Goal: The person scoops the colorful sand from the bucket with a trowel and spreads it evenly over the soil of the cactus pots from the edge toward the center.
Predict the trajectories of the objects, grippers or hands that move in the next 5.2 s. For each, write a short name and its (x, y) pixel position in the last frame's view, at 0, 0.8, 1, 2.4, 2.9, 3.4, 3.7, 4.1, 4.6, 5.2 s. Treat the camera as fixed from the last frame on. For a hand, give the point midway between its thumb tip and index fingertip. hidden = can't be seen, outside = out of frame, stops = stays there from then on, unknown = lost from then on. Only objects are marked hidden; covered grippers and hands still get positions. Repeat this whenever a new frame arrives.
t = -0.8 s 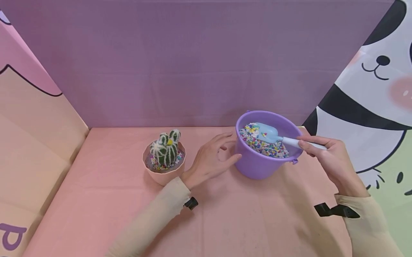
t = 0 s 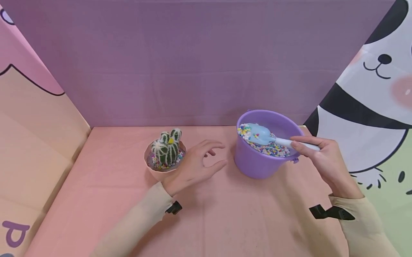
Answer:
light blue trowel: (274, 140) (264, 142) (261, 143) (238, 149) (224, 152) (213, 154) (210, 152) (207, 151) stops
left hand: (233, 153) (217, 165) (212, 168) (162, 160) (160, 154) (165, 155) (166, 154) (170, 153) (170, 154) (172, 157)
right hand: (295, 142) (285, 142) (282, 143) (261, 148) (245, 151) (232, 153) (228, 150) (223, 148) stops

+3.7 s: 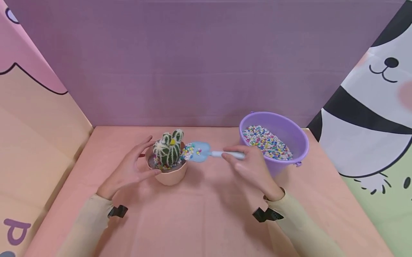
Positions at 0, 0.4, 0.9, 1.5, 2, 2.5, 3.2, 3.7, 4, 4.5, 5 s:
left hand: (168, 155) (171, 154) (172, 155) (174, 158) (176, 157) stops
right hand: (230, 152) (225, 150) (224, 150) (222, 150) (222, 150) (221, 151) (221, 152) (220, 153) (220, 153) stops

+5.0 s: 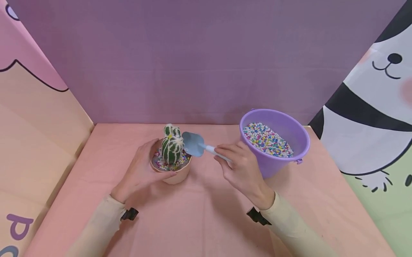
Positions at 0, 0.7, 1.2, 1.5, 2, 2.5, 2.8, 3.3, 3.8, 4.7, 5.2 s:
light blue trowel: (206, 148) (209, 150) (218, 145) (226, 140) (242, 136) (261, 132) (270, 131) (281, 131) (287, 134) (275, 138) (279, 140)
left hand: (179, 154) (178, 154) (169, 144) (176, 143) (197, 153) (227, 161) (239, 162) (249, 141) (258, 142) stops
right hand: (222, 153) (225, 154) (236, 148) (245, 144) (261, 140) (281, 136) (290, 135) (298, 132) (303, 133) (290, 136) (296, 138)

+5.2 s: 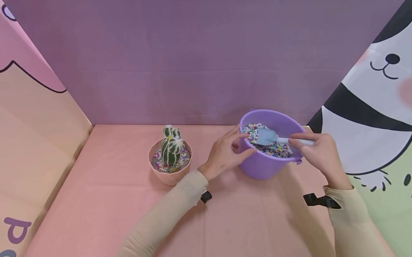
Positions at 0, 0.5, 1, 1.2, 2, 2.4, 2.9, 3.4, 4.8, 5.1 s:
light blue trowel: (279, 140) (284, 138) (285, 139) (286, 139) (284, 139) (282, 140) (281, 140) (278, 141) (263, 147) (258, 148)
left hand: (258, 143) (257, 142) (258, 142) (258, 142) (255, 140) (252, 142) (247, 146) (242, 149) (227, 158) (222, 160)
right hand: (295, 139) (304, 139) (306, 141) (306, 141) (305, 141) (303, 141) (301, 142) (298, 142) (284, 147) (280, 147)

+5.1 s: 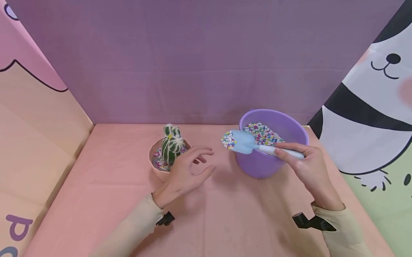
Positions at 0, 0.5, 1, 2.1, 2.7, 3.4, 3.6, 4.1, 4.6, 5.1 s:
light blue trowel: (258, 147) (250, 151) (239, 154) (214, 152) (210, 152) stops
left hand: (222, 160) (211, 164) (198, 167) (175, 153) (177, 155) stops
right hand: (280, 147) (272, 150) (261, 153) (232, 153) (227, 152) (225, 154) stops

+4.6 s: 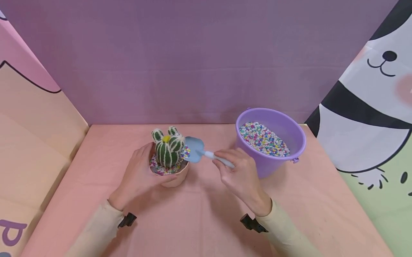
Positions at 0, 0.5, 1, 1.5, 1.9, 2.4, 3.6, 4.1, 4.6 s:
light blue trowel: (205, 153) (206, 153) (206, 153) (207, 154) (207, 154) (207, 152) (208, 151) (209, 152) (216, 150)
left hand: (179, 157) (176, 156) (179, 157) (180, 160) (176, 160) (178, 160) (180, 158) (179, 158) (164, 151)
right hand: (221, 157) (221, 157) (221, 157) (223, 157) (222, 158) (222, 157) (224, 158) (225, 158) (234, 154)

